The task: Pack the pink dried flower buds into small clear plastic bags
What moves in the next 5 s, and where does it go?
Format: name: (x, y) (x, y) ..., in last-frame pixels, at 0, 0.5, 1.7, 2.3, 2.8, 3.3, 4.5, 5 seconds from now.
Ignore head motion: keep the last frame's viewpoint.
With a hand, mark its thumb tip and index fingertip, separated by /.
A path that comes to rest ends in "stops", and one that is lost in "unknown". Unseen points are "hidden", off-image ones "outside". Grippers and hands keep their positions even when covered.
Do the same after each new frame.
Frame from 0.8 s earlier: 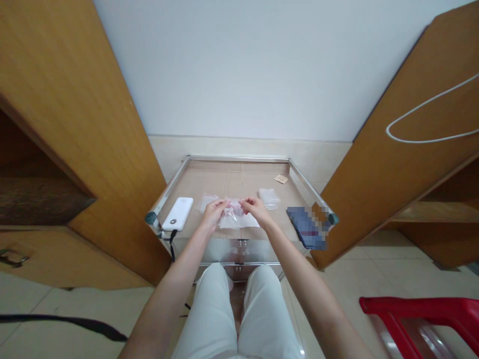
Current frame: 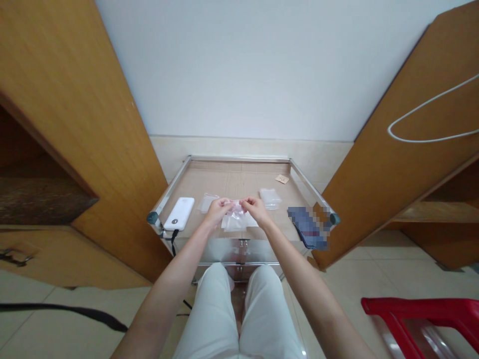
small clear plastic bag: (234, 216) (235, 217) (235, 216) (237, 205) (270, 190) hidden (269, 196) (269, 196)
left hand: (236, 202)/(235, 205) (238, 204)/(236, 205) (233, 203)/(233, 206) (231, 200)/(231, 203) (221, 207)/(222, 211) (222, 207)/(223, 211) (214, 210)/(214, 202) (215, 206)/(215, 206)
right hand: (240, 201)/(241, 205) (237, 204)/(237, 206) (241, 203)/(243, 208) (245, 204)/(244, 203) (272, 187)/(273, 185) unknown

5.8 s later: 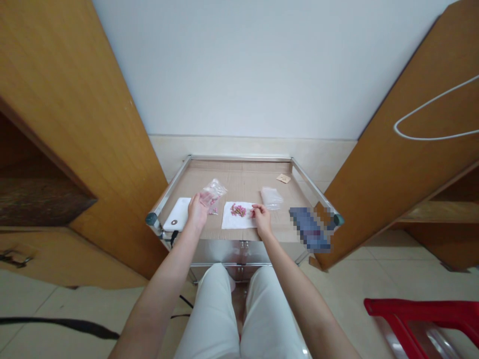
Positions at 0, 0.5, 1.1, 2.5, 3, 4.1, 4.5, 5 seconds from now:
small clear plastic bag: (212, 193) (226, 201) (225, 202) (233, 214) (233, 211) (235, 209) (233, 205) (233, 206)
left hand: (200, 192)/(204, 194) (215, 201)/(218, 203) (226, 208)/(216, 197) (237, 208)/(238, 210) (237, 207)/(235, 213) (234, 206)/(233, 209) (227, 204)/(226, 200) (224, 206)/(224, 202)
right hand: (255, 209)/(253, 206) (244, 195)/(242, 196) (237, 196)/(236, 199) (237, 211)/(240, 213) (239, 207)/(239, 210) (243, 204)/(237, 205) (239, 201)/(239, 203) (236, 206)/(233, 206)

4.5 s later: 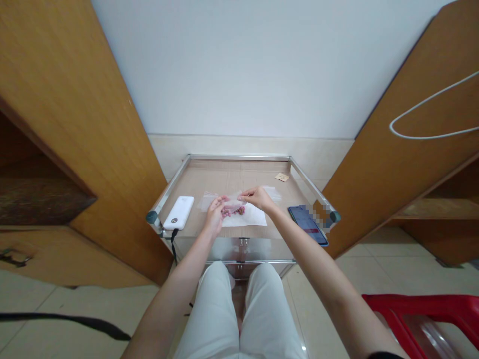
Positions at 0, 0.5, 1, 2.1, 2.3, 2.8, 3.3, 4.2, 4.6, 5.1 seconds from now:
left hand: (226, 202)/(225, 198) (223, 205)/(223, 201) (233, 213)/(233, 197) (229, 207)/(226, 199) (230, 207)/(227, 199) (239, 208)/(238, 199) (245, 209)/(243, 200) (249, 209)/(246, 198) (244, 204)/(241, 195) (240, 204)/(237, 194)
right hand: (239, 199)/(238, 201) (236, 203)/(233, 204) (233, 208)/(231, 210) (256, 192)/(248, 190) (255, 193)/(248, 189) (256, 194)/(247, 191) (254, 194)/(243, 194) (254, 196)/(245, 195) stops

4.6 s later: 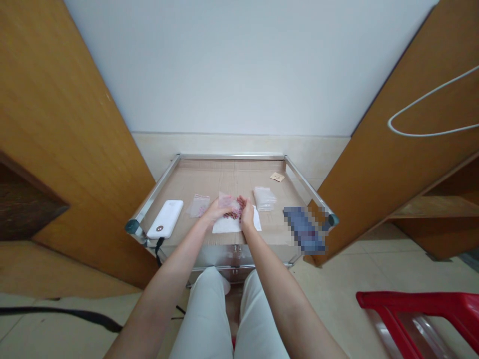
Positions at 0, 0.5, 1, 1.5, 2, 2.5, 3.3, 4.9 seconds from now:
small clear plastic bag: (228, 202) (222, 203) (217, 208) (212, 201) (220, 204) (227, 218) (228, 223) (228, 225)
left hand: (236, 209)/(233, 198) (231, 209)/(228, 198) (227, 210)/(223, 199) (222, 205)/(215, 194) (221, 209)/(219, 202) (222, 208)/(222, 208) (224, 211)/(223, 213) (225, 211)/(222, 216)
right hand: (248, 199)/(239, 197) (247, 198)/(240, 196) (249, 197)/(245, 197) (227, 201)/(227, 208) (234, 204)/(237, 202) (236, 209)/(235, 204) (232, 211)/(234, 216) unknown

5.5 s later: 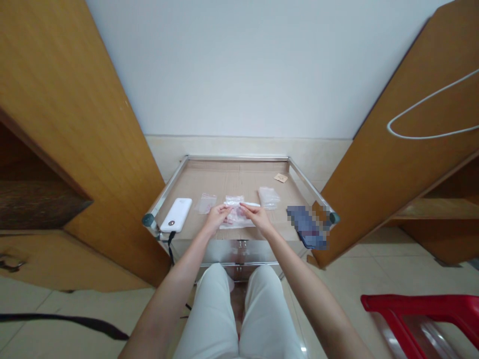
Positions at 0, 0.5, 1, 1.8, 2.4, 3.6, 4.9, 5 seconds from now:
small clear plastic bag: (235, 209) (271, 191) (270, 192) stops
small clear plastic bag: (206, 203) (206, 203) (206, 203) (206, 203) (206, 203) (219, 199) (223, 205) (223, 205)
left hand: (235, 207)/(234, 208) (220, 206)/(221, 209) (221, 208)/(222, 211) (208, 205)/(209, 204) (214, 210)/(214, 206) (206, 197)/(212, 200) (229, 204)/(230, 206) (229, 205)/(230, 206)
right hand: (242, 207)/(240, 202) (273, 181)/(272, 182) unknown

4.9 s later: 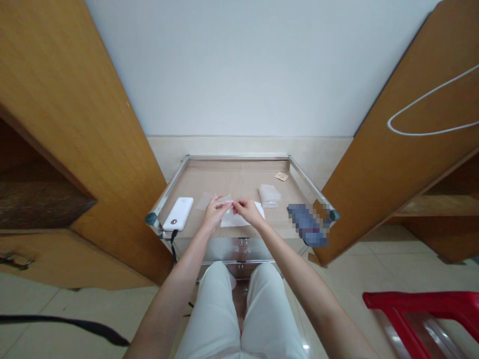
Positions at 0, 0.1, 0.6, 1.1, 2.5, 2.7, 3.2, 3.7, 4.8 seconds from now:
left hand: (230, 203)/(231, 204) (230, 203)/(231, 205) (226, 204)/(226, 205) (225, 206)/(226, 207) (224, 206)/(222, 207) (217, 204)/(216, 205) (217, 208)/(215, 205) (228, 210)/(229, 201) (225, 209)/(225, 201)
right hand: (233, 202)/(232, 209) (232, 202)/(232, 208) (229, 204)/(227, 206) (229, 207)/(226, 210) (230, 208)/(228, 208) (228, 206)/(228, 207) (228, 205)/(229, 209) (229, 206)/(227, 207) (254, 188)/(249, 191)

